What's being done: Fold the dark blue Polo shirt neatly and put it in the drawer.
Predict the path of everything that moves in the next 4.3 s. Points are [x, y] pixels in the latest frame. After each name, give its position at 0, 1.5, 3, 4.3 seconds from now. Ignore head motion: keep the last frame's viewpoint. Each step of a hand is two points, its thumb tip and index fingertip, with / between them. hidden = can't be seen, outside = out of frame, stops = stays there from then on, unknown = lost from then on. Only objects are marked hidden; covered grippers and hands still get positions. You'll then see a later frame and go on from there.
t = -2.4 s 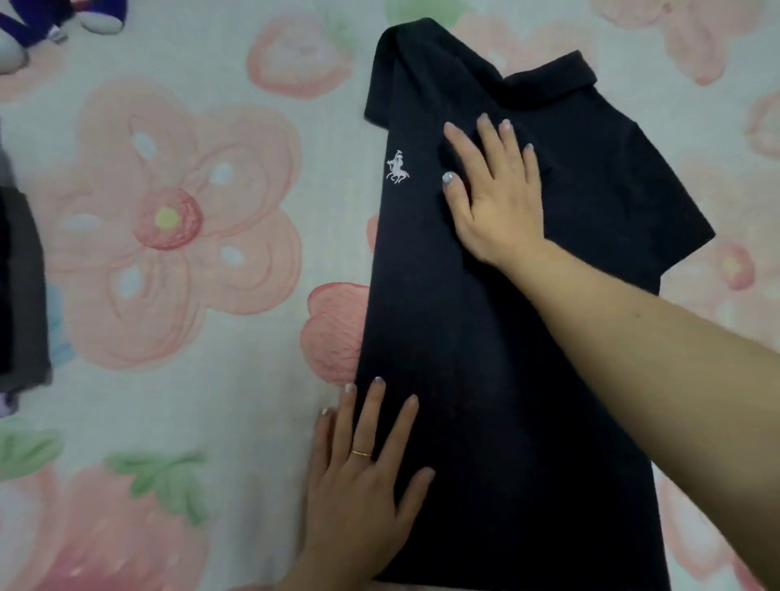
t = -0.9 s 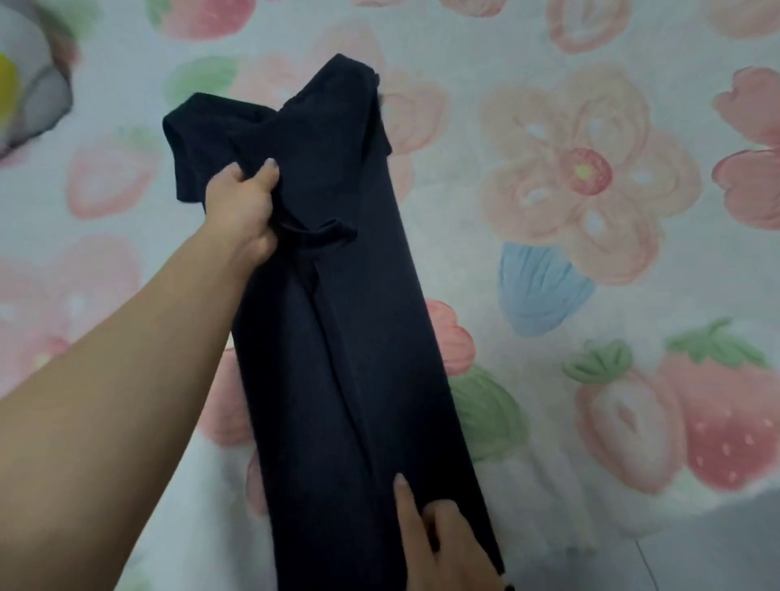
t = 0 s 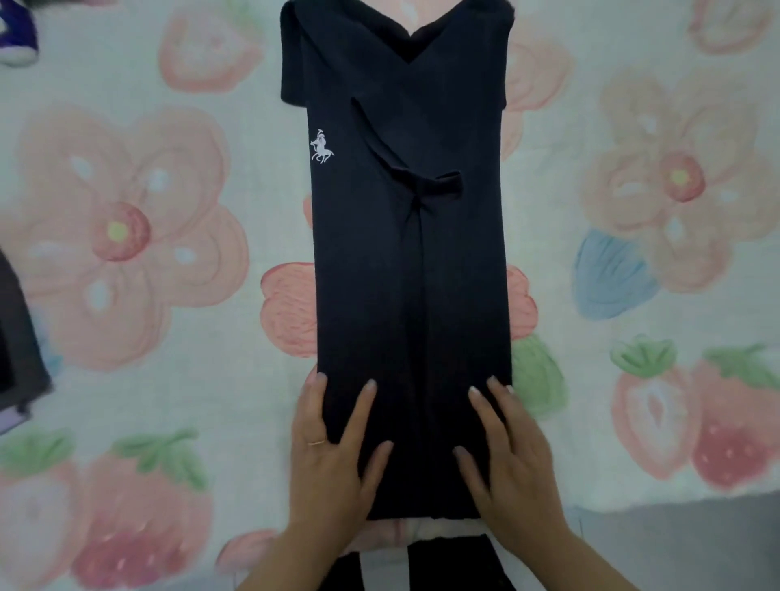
dark blue polo shirt: [411, 268] [410, 289] [346, 281] [358, 300]
left hand: [381, 436]/[366, 379] [341, 321]/[311, 288] [284, 342]/[259, 354] [274, 321]/[283, 347]
right hand: [459, 433]/[475, 384] [463, 319]/[475, 295] [430, 338]/[447, 352] [438, 324]/[431, 317]

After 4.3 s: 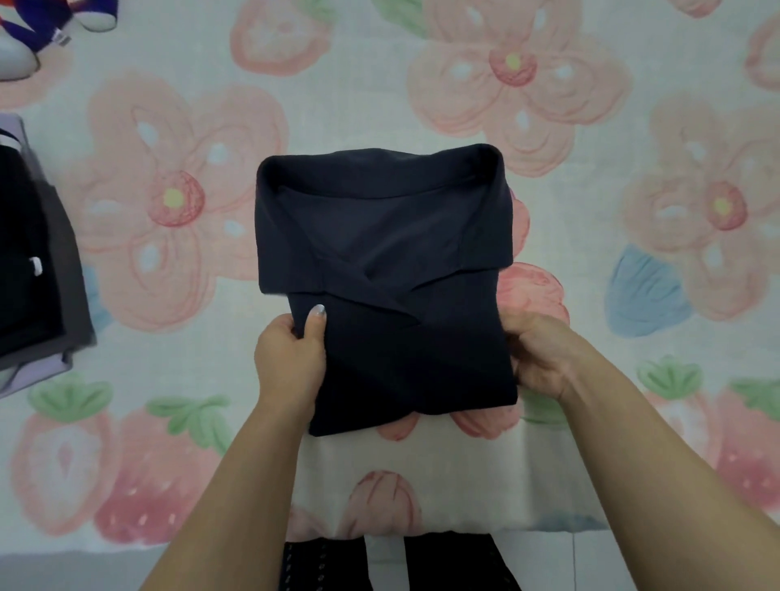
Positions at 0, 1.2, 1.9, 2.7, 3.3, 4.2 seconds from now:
dark blue polo shirt: [396, 290] [397, 331] [201, 333] outside outside outside
left hand: [313, 301]/[318, 328] [299, 340]/[305, 368] [102, 313]/[45, 283] outside outside outside
right hand: [471, 322]/[465, 315] [498, 332]/[489, 356] [254, 277]/[267, 258] outside/[0, 209] outside outside/[4, 248]

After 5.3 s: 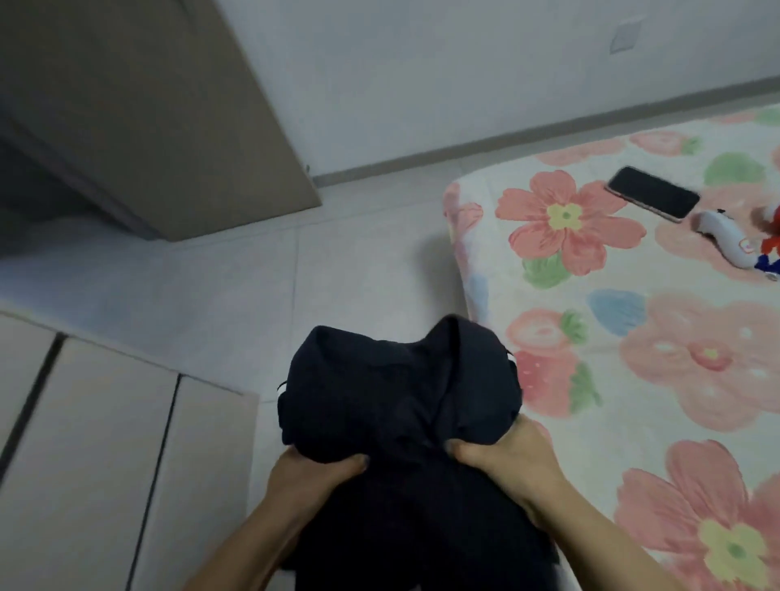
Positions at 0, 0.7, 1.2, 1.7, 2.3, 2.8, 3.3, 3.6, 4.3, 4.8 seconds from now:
dark blue polo shirt: [408, 451] outside outside outside [246, 590] [242, 581] [264, 585] [304, 569] [335, 570] [314, 578]
stack of folded clothes: hidden hidden hidden outside [261, 562] [255, 561] [280, 549] [313, 526] [347, 509] [307, 527]
white wardrobe drawer: hidden [150, 576] [150, 576] [150, 576] [150, 576] [167, 579] [177, 573] [201, 563] [236, 553] [261, 485]
left hand: [372, 462]/[343, 445] outside outside outside outside outside outside outside outside outside
right hand: [445, 449]/[469, 423] outside outside [214, 576]/[222, 536] [179, 523]/[151, 509] [193, 534]/[148, 521] [205, 541]/[177, 521] [229, 536]/[215, 518] [273, 528]/[271, 504] [274, 547]/[292, 506]

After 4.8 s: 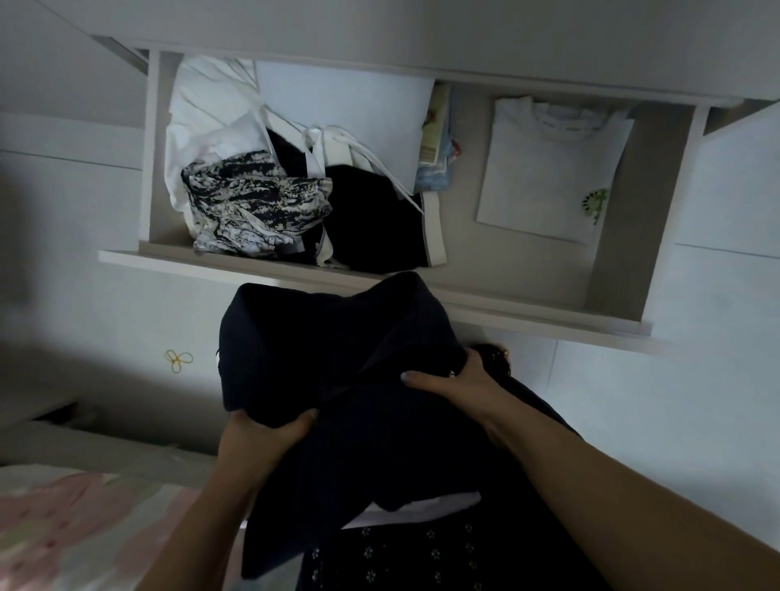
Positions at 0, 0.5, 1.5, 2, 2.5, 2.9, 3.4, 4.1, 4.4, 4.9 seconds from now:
dark blue polo shirt: [353, 408] [485, 280] [548, 163] [543, 166] stops
left hand: [313, 412]/[276, 396] [433, 286]/[380, 264] [512, 157]/[465, 133] [478, 167]/[469, 157] [506, 108]/[475, 111] [499, 106]/[463, 95] [484, 191]/[471, 193] [474, 109]/[479, 123] [488, 155]/[479, 162] [485, 206]/[469, 209]
right hand: [399, 376]/[445, 339] [524, 283]/[617, 212] [590, 170]/[641, 146] [605, 189]/[622, 190] [600, 124]/[631, 124] [613, 115]/[655, 104] [591, 198]/[598, 212] [606, 148]/[624, 159] [610, 163]/[626, 164] [591, 210]/[586, 218]

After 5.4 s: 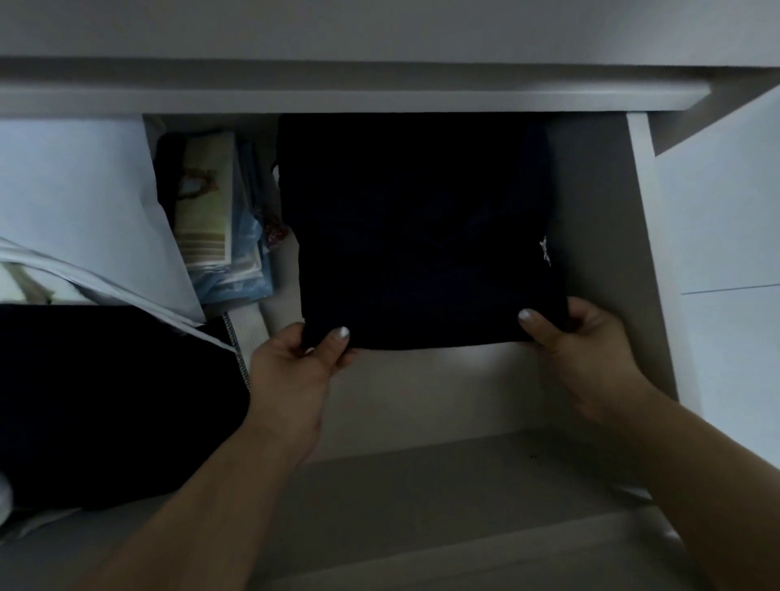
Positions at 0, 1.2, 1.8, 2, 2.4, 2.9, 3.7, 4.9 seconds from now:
dark blue polo shirt: [420, 232] [420, 230] [418, 225] [416, 226] [416, 231] [416, 231] [409, 239] [381, 189]
white wardrobe drawer: [335, 347] [335, 347] [335, 347] [335, 347] [335, 347] [335, 347] [335, 347] [195, 298]
left hand: [345, 329]/[347, 330] [351, 270]/[316, 227] [344, 257]/[315, 214] [346, 272]/[299, 245] [327, 280]/[311, 242] [407, 236]/[345, 170] [416, 285]/[302, 219] outside
right hand: [518, 312]/[523, 302] [506, 267]/[522, 249] [508, 242]/[509, 222] [510, 242]/[520, 251] [538, 257]/[551, 267] [435, 222]/[463, 162] [477, 251]/[524, 210] [491, 367]/[497, 377]

